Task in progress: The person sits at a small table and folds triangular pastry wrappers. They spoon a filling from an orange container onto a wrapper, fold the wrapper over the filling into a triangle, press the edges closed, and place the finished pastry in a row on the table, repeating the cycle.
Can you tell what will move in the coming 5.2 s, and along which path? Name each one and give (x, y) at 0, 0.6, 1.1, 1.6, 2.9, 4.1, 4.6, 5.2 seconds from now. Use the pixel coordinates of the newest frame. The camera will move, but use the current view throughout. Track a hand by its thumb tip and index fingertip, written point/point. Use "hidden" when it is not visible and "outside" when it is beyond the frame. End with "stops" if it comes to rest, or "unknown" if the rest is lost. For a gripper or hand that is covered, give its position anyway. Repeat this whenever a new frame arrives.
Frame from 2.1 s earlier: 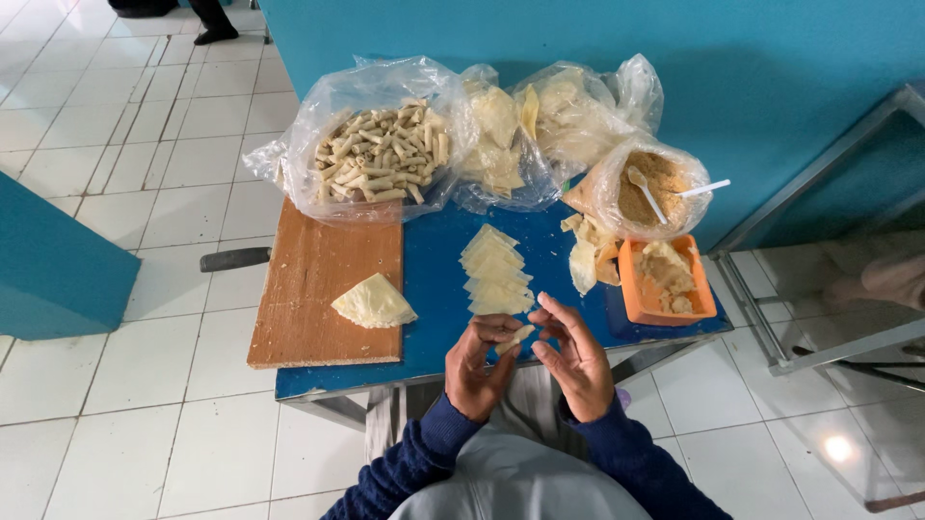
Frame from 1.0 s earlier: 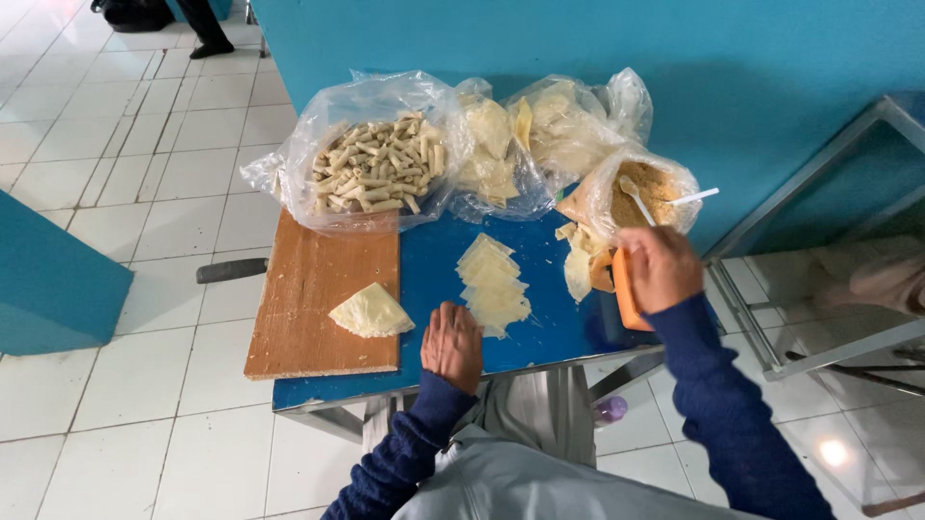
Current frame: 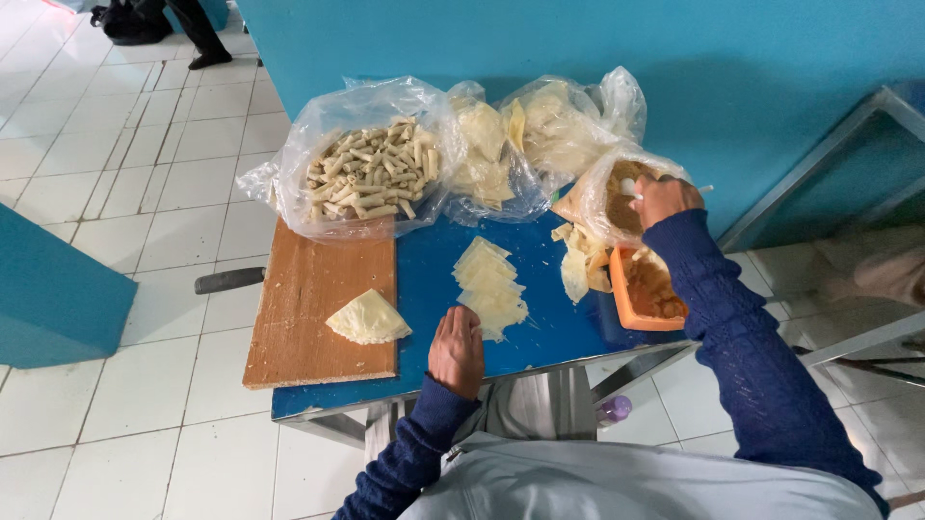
white plastic spoon: (636, 191) (629, 185) (636, 222) (644, 221) (518, 309) (640, 211) stops
left hand: (475, 331)/(472, 325) (474, 331)/(470, 325) (470, 329)/(468, 324) (473, 330)/(468, 322) (487, 329)/(479, 320) (483, 326)/(479, 314) (485, 329)/(484, 316) (492, 341)/(490, 320)
right hand: (638, 195)/(644, 194) (641, 182)/(629, 182) (647, 227)/(641, 220) (657, 230)/(652, 221) (553, 308)/(537, 304) (527, 312)/(525, 308) (519, 325)/(510, 301) (513, 322)/(509, 307)

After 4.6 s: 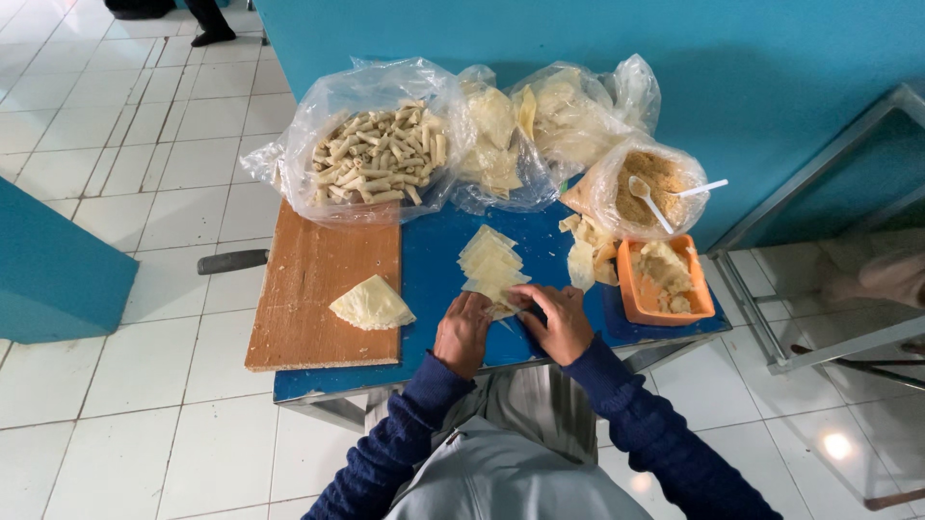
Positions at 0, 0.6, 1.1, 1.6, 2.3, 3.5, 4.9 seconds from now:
pale pastry wrapper: (502, 308) (498, 312) (497, 306) (493, 311) (493, 308) (488, 300) (525, 267)
left hand: (487, 319)/(487, 306) (495, 331)/(493, 310) (486, 300)/(487, 300) (496, 314)/(491, 305) (483, 302)/(486, 297) (481, 308)/(482, 293) (481, 336)/(491, 306)
right hand: (522, 316)/(513, 292) (516, 313)/(512, 298) (504, 295)/(506, 293) (505, 311)/(499, 302) (501, 308)/(500, 297) (510, 303)/(496, 291) (526, 270)/(511, 250)

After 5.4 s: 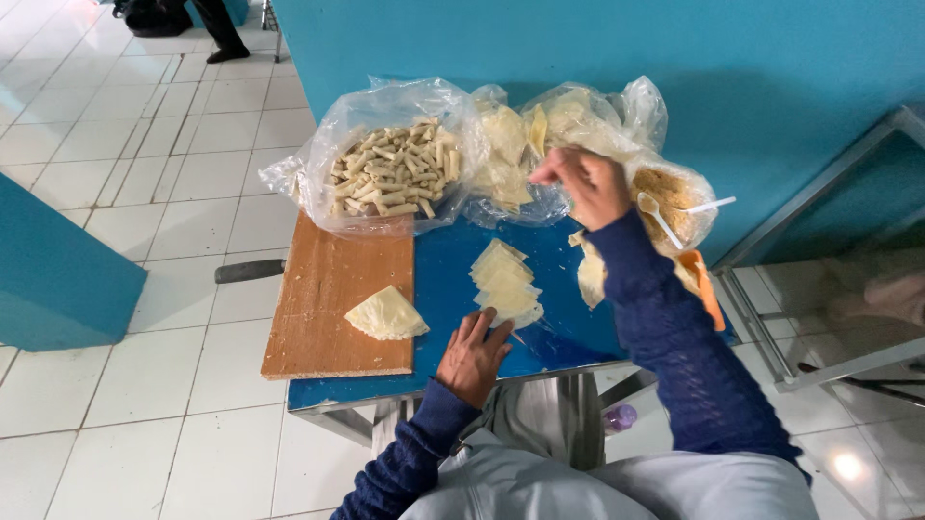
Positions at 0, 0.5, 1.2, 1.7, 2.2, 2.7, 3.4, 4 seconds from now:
white plastic spoon: (658, 218) (654, 218) (650, 238) (644, 244) (533, 306) (537, 307) (651, 228) (651, 228)
left hand: (507, 348)/(509, 321) (487, 325)/(473, 314) (486, 316)/(481, 314) (486, 318)/(482, 310) (485, 320)/(477, 306) (494, 317)/(486, 304) (492, 318)/(493, 301) (493, 320)/(497, 302)
right hand: (551, 152)/(540, 171) (665, 243)/(674, 232) (673, 253)/(677, 249) (684, 263)/(670, 252) (566, 309)/(563, 306) (580, 312)/(573, 305) (629, 274)/(623, 260) (527, 326)/(524, 303)

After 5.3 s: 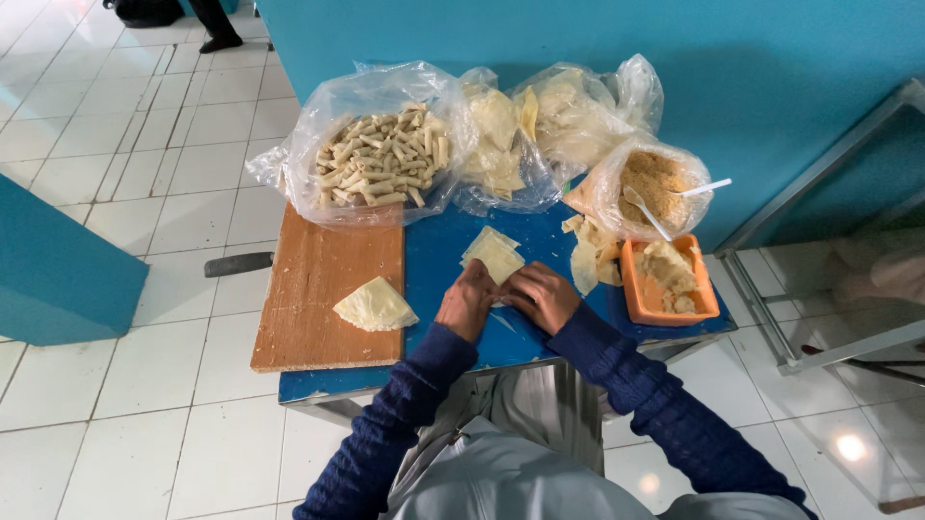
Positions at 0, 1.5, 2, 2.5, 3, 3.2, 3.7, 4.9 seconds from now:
pale pastry wrapper: (497, 296) (500, 269) hidden hidden hidden hidden hidden hidden
left hand: (497, 298)/(494, 291) (498, 324)/(499, 298) (494, 321)/(497, 297) (491, 323)/(495, 296) (487, 321)/(492, 295) (487, 320)/(492, 295) (485, 314)/(488, 298) (480, 303)/(471, 284)
right hand: (506, 300)/(507, 290) (497, 274)/(472, 240) (489, 136)/(484, 103) (661, 227)/(671, 220) (670, 235)/(667, 227) (676, 234)/(671, 224) (689, 235)/(685, 228) (690, 234)/(684, 227)

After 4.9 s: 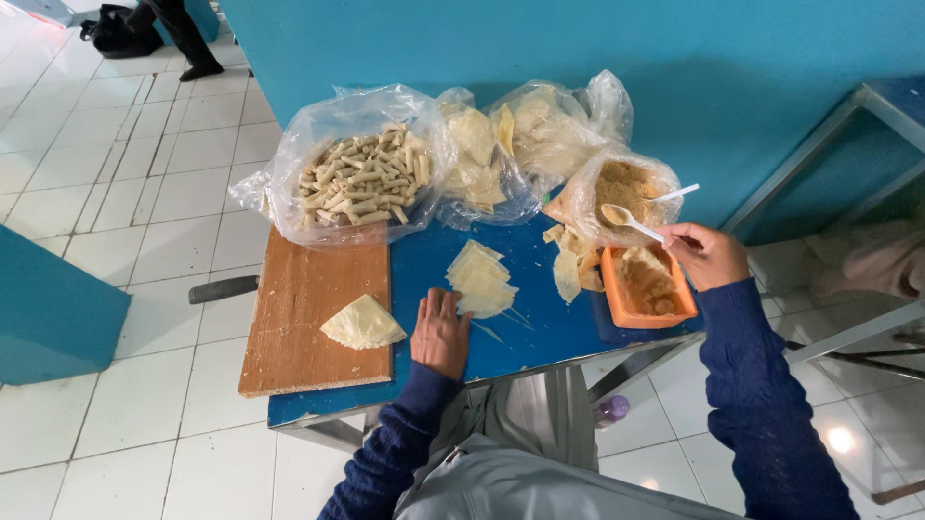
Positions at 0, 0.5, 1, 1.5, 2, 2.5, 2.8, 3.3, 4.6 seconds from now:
white plastic spoon: (636, 225) (508, 290) (503, 296) (589, 236) (632, 216) stops
left hand: (467, 316)/(458, 298) (469, 312)/(455, 303) (464, 313)/(457, 304) (464, 314)/(455, 310) (468, 309)/(467, 303) (467, 304)/(466, 292) (476, 299)/(472, 289) (484, 315)/(483, 301) (475, 290)/(477, 288)
right hand: (668, 238)/(661, 232) (535, 289)/(529, 283) (535, 292)/(530, 288) (621, 249)/(617, 243) (529, 286)/(523, 281) (512, 294)/(516, 288) (510, 300)/(502, 292) (501, 294)/(502, 291) (488, 294)/(487, 285)

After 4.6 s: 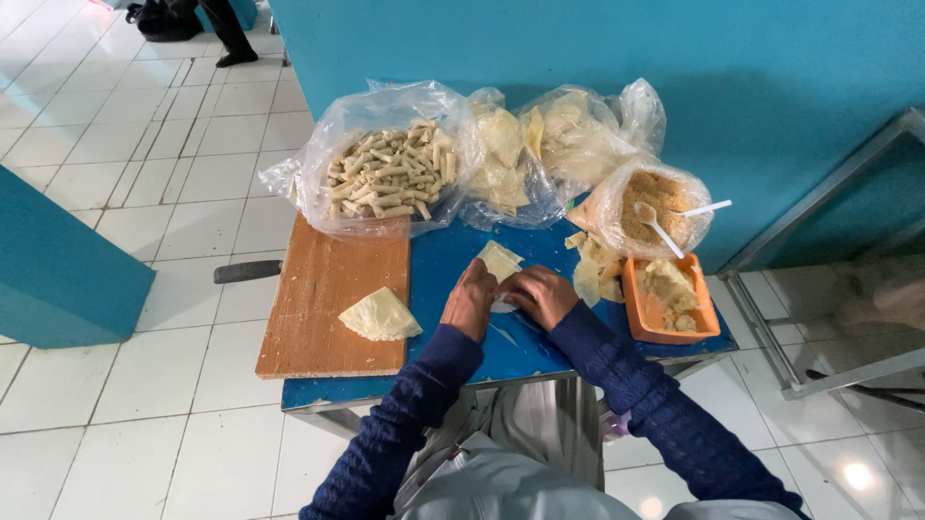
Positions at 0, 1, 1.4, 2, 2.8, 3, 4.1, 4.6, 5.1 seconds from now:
white plastic spoon: (658, 228) (658, 228) (658, 228) (658, 228) (655, 240) (663, 237) (527, 295) (685, 213) (645, 219)
pale pastry wrapper: (500, 293) (506, 274) (494, 235) hidden hidden hidden hidden hidden hidden
left hand: (491, 291)/(493, 290) (498, 327)/(499, 300) (502, 328)/(501, 300) (499, 329)/(501, 301) (493, 326)/(496, 301) (488, 320)/(490, 303) (474, 294)/(474, 289) (485, 292)/(484, 279) (496, 309)/(488, 288)
right hand: (504, 296)/(503, 287) (509, 274)/(481, 245) (483, 223)/(479, 198) (669, 211)/(685, 208) (677, 252)/(673, 243) (686, 254)/(681, 243) (570, 303)/(553, 290) (688, 235)/(691, 217) (535, 294)/(538, 290)

